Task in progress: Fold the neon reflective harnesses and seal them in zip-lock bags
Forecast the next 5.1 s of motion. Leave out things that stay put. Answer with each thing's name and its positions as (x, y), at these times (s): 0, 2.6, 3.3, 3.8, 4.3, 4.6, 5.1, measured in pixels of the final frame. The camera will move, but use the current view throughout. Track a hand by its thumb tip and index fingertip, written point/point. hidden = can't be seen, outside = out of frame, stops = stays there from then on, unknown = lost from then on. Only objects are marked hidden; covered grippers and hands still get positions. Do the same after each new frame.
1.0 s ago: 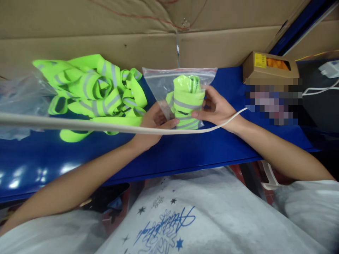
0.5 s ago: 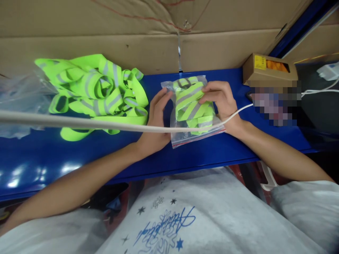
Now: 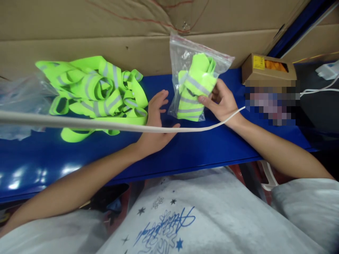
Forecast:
zip-lock bag with folded neon harness: (196, 83) (232, 77) stops
empty clear zip-lock bag: hidden hidden (187, 106) (141, 112) (46, 122) stops
neon reflective harness with black buckle: (105, 114) (105, 114) (105, 114) (105, 114) (105, 114) (119, 118) (167, 123)
right hand: (196, 98)/(202, 83) (195, 99)/(187, 92) (198, 93)/(192, 97) (196, 92)/(190, 104) (191, 101)/(189, 107) (190, 103)/(188, 108) (193, 125)/(183, 117)

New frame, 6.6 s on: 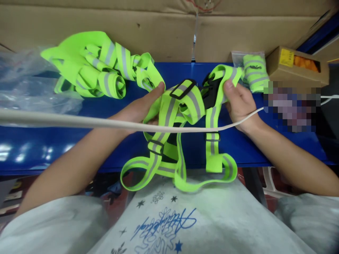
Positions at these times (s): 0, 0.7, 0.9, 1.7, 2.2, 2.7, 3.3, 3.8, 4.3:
zip-lock bag with folded neon harness: (253, 72) (253, 72) (253, 72) (253, 72) (253, 72) (253, 72) (252, 74) (238, 72) (238, 72)
neon reflective harness with black buckle: (183, 120) (153, 101) (177, 110) (191, 115) (179, 103) (166, 85) (185, 106) (184, 109) (185, 110)
right hand: (223, 81)/(210, 90) (206, 99)/(202, 88) (195, 120)/(194, 88) (218, 86)/(195, 88) (204, 117)/(207, 96) (220, 93)/(218, 85) (227, 102)/(236, 65) (258, 74)/(251, 62) (281, 77)/(280, 69)

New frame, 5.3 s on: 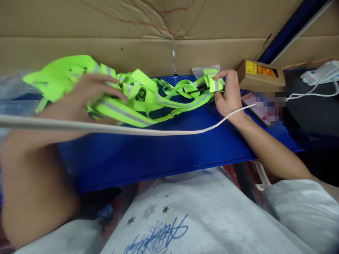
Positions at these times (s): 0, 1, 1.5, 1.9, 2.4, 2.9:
neon reflective harness with black buckle: (156, 102) (162, 95) (158, 112) (151, 120) (153, 119) (154, 118)
left hand: (131, 127)/(135, 110) (129, 105)/(133, 99) unknown
right hand: (212, 88)/(208, 77) (195, 99)/(199, 100) (195, 99)/(198, 100) (181, 124)/(182, 123) (179, 133)/(181, 134) (184, 138)/(188, 133)

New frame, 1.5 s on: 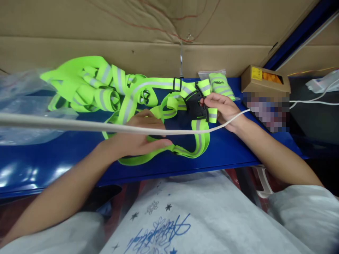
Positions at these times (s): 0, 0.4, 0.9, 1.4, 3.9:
neon reflective harness with black buckle: (164, 113) (158, 121) (159, 120) (160, 119) hidden
right hand: (202, 102)/(203, 103) (187, 125)/(187, 125) (184, 134)/(185, 135) (188, 139)/(193, 135) unknown

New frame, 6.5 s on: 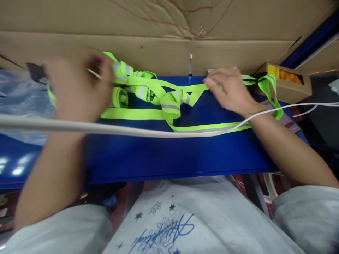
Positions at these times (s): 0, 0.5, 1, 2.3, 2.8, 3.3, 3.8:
neon reflective harness with black buckle: (175, 99) (180, 98) (180, 109) (180, 109) (172, 108) (170, 109) (171, 105)
left hand: (139, 72)/(131, 78) (178, 106)/(170, 102) (176, 123)/(181, 111) (188, 133)/(185, 106) (182, 130)/(191, 124) (172, 117)/(174, 111) (166, 118)/(170, 98)
right hand: (207, 80)/(208, 83) (188, 106)/(186, 92) (199, 114)/(188, 114) (193, 114)/(193, 115) (179, 138)/(184, 124) (179, 140)/(183, 140) (206, 92)/(213, 101)

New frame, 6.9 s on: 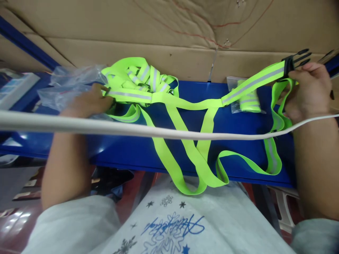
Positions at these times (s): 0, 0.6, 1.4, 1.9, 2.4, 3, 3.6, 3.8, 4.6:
neon reflective harness with black buckle: (191, 123) (189, 124) (190, 125) (190, 123) (193, 124) (205, 134) (204, 135) (202, 135) (206, 136)
right hand: (285, 80)/(302, 70) (267, 83)/(275, 76) (278, 77)/(286, 60) (272, 83)/(282, 71) (271, 78)/(279, 63) (242, 96)/(240, 89) (230, 110)/(227, 103) (228, 112)/(220, 106) (230, 112)/(216, 96)

